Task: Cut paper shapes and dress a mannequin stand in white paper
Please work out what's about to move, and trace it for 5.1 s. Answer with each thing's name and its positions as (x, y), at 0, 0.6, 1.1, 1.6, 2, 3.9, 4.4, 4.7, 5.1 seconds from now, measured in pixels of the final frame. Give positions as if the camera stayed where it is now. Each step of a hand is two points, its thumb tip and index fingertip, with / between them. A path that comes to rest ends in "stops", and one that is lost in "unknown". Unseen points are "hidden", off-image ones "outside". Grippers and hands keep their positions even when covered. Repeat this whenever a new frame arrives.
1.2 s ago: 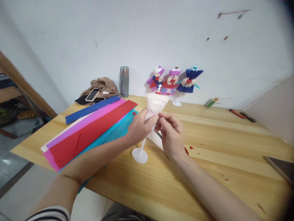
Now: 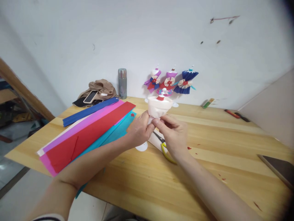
mannequin stand dressed in white paper: (155, 117) (150, 114) (143, 111) (174, 104) (165, 99) stops
left hand: (156, 121)/(154, 117) (157, 119)/(153, 108) (151, 113)/(146, 110) (133, 100)/(133, 98) (128, 97)/(131, 96) (133, 115)/(132, 114) (140, 123)/(144, 125) unknown
right hand: (153, 120)/(154, 123) (152, 121)/(151, 114) (140, 136)/(141, 137) (162, 114)/(162, 117) (154, 113)/(155, 111) (138, 156)/(135, 161) stops

